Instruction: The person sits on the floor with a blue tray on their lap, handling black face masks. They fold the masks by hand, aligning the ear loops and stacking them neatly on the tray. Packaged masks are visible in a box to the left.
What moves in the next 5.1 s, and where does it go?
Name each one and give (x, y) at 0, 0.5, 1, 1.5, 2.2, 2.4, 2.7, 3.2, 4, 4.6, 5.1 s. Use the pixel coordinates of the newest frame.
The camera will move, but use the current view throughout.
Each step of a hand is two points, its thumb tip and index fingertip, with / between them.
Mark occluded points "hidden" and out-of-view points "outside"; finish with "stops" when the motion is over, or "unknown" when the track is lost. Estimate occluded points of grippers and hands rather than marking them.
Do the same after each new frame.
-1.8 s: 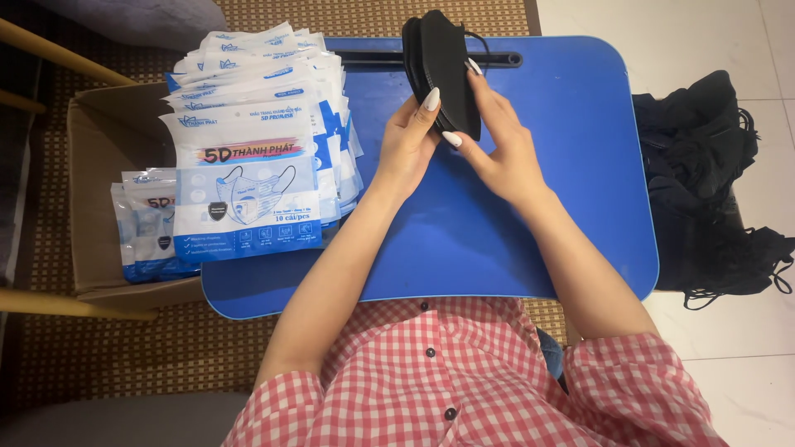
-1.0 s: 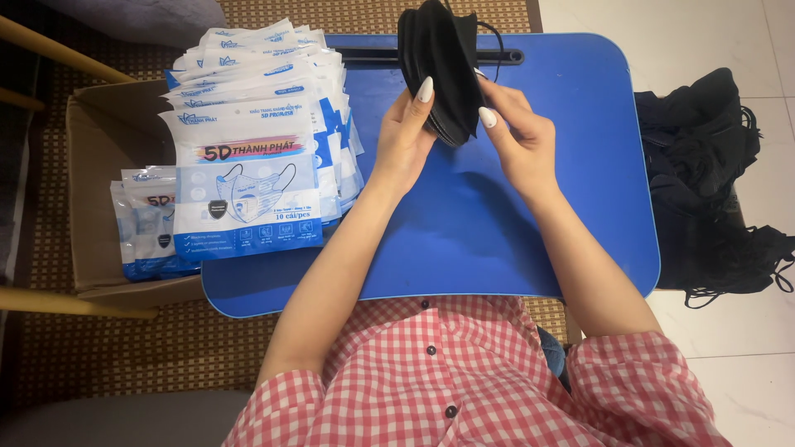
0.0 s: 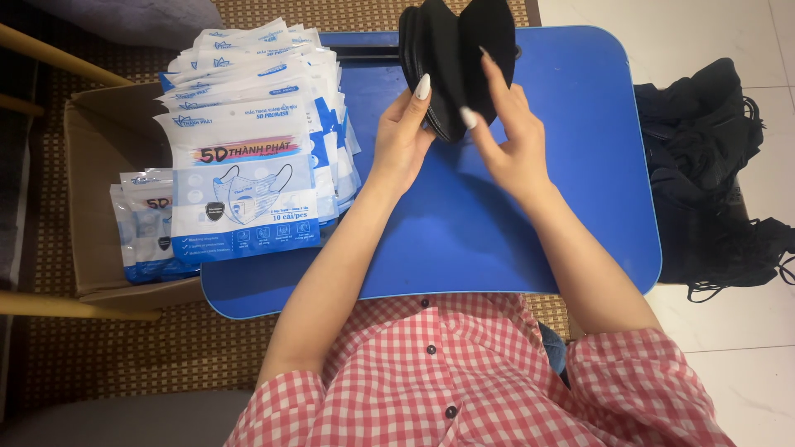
right hand: (469, 114)/(489, 61) (490, 103)/(485, 62) (464, 118)/(485, 64) (455, 125)/(488, 56) (508, 105)/(488, 64) (490, 105)/(489, 63) (482, 106)/(490, 62) (454, 127)/(483, 60) (478, 110)/(481, 65) (493, 107)/(502, 63) (479, 109)/(476, 72)

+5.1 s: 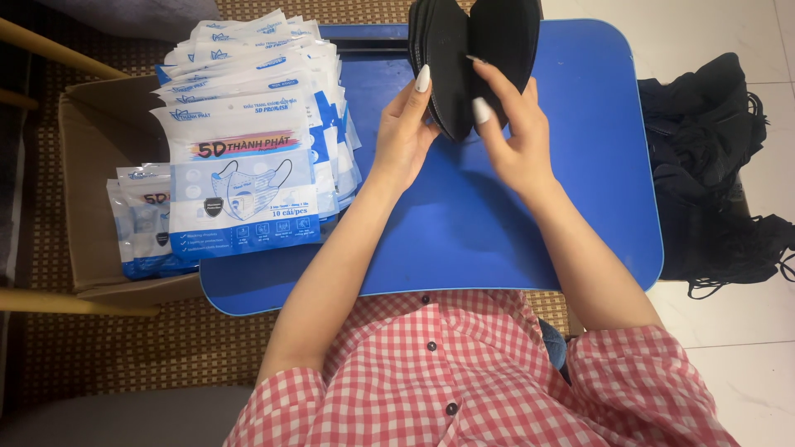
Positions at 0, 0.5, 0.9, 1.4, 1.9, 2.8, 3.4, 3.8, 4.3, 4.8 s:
stack of black face masks: (470, 62) (469, 62) (470, 63) (469, 63) (470, 63) (470, 64) (468, 64) (468, 63) (472, 63) (493, 59)
left hand: (424, 77)/(447, 65) (435, 83)/(448, 64) (430, 80)/(448, 70) (434, 83)/(446, 64) (439, 86)/(450, 67) (435, 83)/(448, 69) (430, 80)/(444, 67) (426, 81)/(440, 66) (425, 79)/(445, 69) (409, 78)/(417, 72)
right hand: (482, 104)/(479, 66) (443, 134)/(477, 63) (491, 105)/(500, 57) (454, 122)/(489, 54) (477, 112)/(494, 54) (455, 124)/(486, 56) (474, 112)/(480, 63) (471, 118)/(485, 57) (471, 114)/(485, 61) (504, 93)/(518, 41)

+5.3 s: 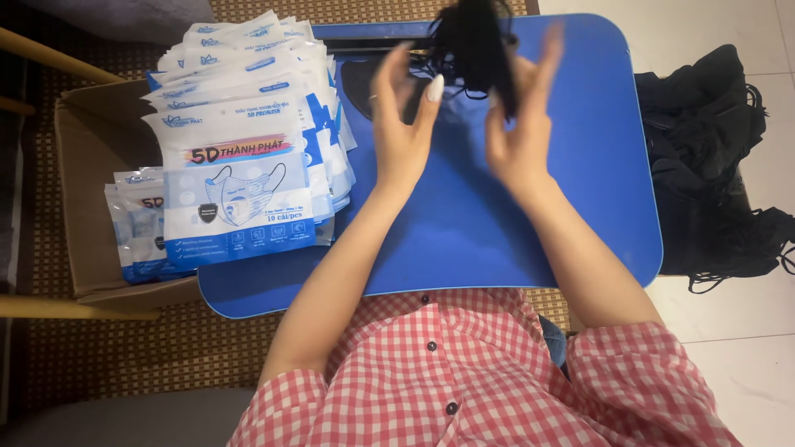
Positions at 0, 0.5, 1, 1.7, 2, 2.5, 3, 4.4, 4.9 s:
stack of black face masks: (479, 47) (425, 70) (451, 64) (453, 82) (459, 59) (443, 69) (443, 70) (452, 71) (440, 68)
left hand: (435, 87)/(404, 49) (394, 79)/(390, 54) (424, 96)/(406, 68) (419, 117)/(418, 86) (438, 87)/(432, 73) (441, 83)/(442, 87) (457, 98)/(441, 69) (441, 98)/(438, 80) (442, 96)/(439, 87)
right hand: (497, 92)/(559, 41) (484, 85)/(516, 55) (471, 99)/(478, 75) (470, 110)/(483, 102) (484, 89)/(475, 79) (445, 125)/(467, 56) (454, 121)/(460, 58) (505, 86)/(498, 58) (483, 115)/(464, 69)

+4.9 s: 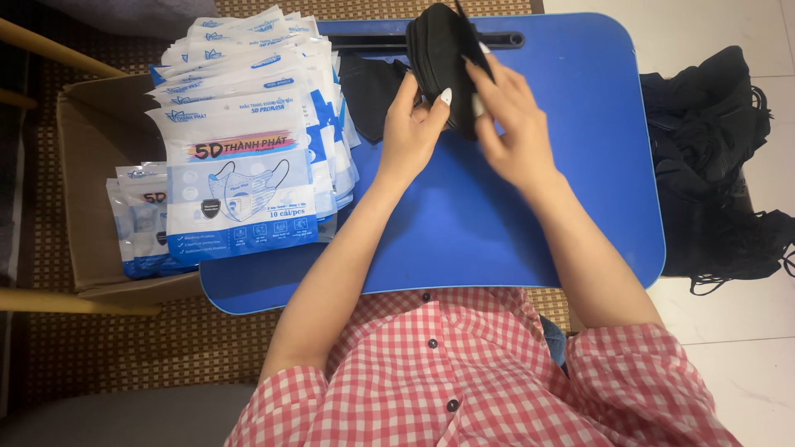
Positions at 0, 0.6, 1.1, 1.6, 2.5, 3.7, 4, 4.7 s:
stack of black face masks: (447, 66) (458, 66) stops
left hand: (448, 95)/(445, 85) (447, 86)/(452, 82) (448, 83)/(451, 71) stops
right hand: (489, 114)/(471, 67) (498, 92)/(497, 43) (473, 107)/(484, 54) (471, 111)/(480, 58) (466, 114)/(491, 54) (468, 112)/(482, 54) (464, 115)/(483, 56) (481, 106)/(486, 53)

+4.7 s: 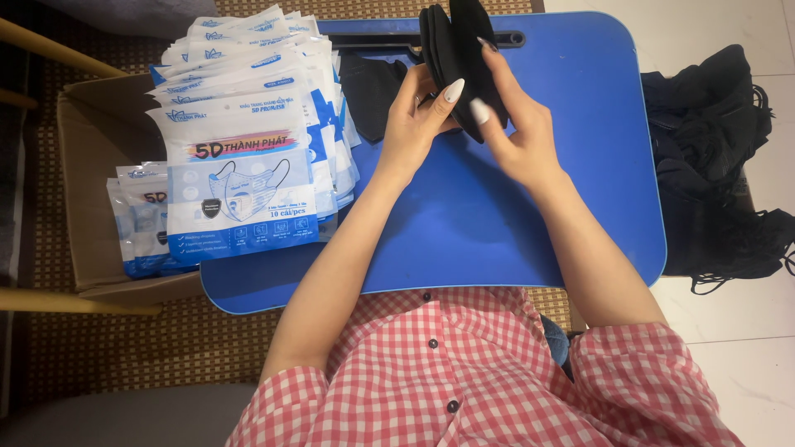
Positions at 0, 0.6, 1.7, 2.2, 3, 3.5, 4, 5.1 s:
stack of black face masks: (462, 66) (466, 67) (505, 41) (512, 42) (567, 19) (488, 61) (449, 75) (527, 48)
white and blue plastic mask pouch: (238, 174) (238, 174) (238, 174) (238, 182) (424, 129) (428, 154) (428, 154) (418, 113)
left hand: (457, 85)/(453, 71) (452, 85)/(451, 67) (250, 135)/(242, 93) (205, 141)/(195, 130) (476, 106)/(461, 70) (474, 93)/(457, 41) (374, 24)/(459, 29) (438, 157)/(452, 135)
right hand: (481, 105)/(487, 51) (497, 95)/(512, 37) (517, 64)/(530, 48) (525, 64)/(534, 49) (588, 42)/(593, 11) (519, 81)/(513, 50) (515, 122)/(474, 73) (555, 61)/(534, 53)

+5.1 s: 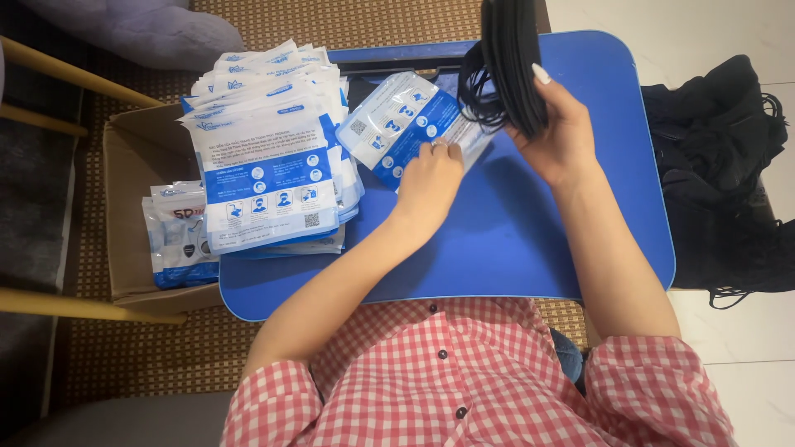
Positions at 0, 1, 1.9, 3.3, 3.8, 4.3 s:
stack of black face masks: (509, 68) (478, 96) (464, 120) (470, 144) hidden hidden
white and blue plastic mask pouch: (414, 130) (409, 123) (416, 96) (438, 95) (441, 111) (436, 110)
left hand: (436, 172)/(448, 150) (444, 137)/(443, 133) (422, 122)/(425, 122) (466, 136)/(470, 126) (440, 286)/(478, 243) (453, 278)/(482, 258)
right hand: (535, 79)/(517, 73) (498, 103)/(479, 85) (469, 122)/(462, 98) (468, 138)/(466, 115) (452, 133)/(457, 118) (451, 133)/(457, 117)

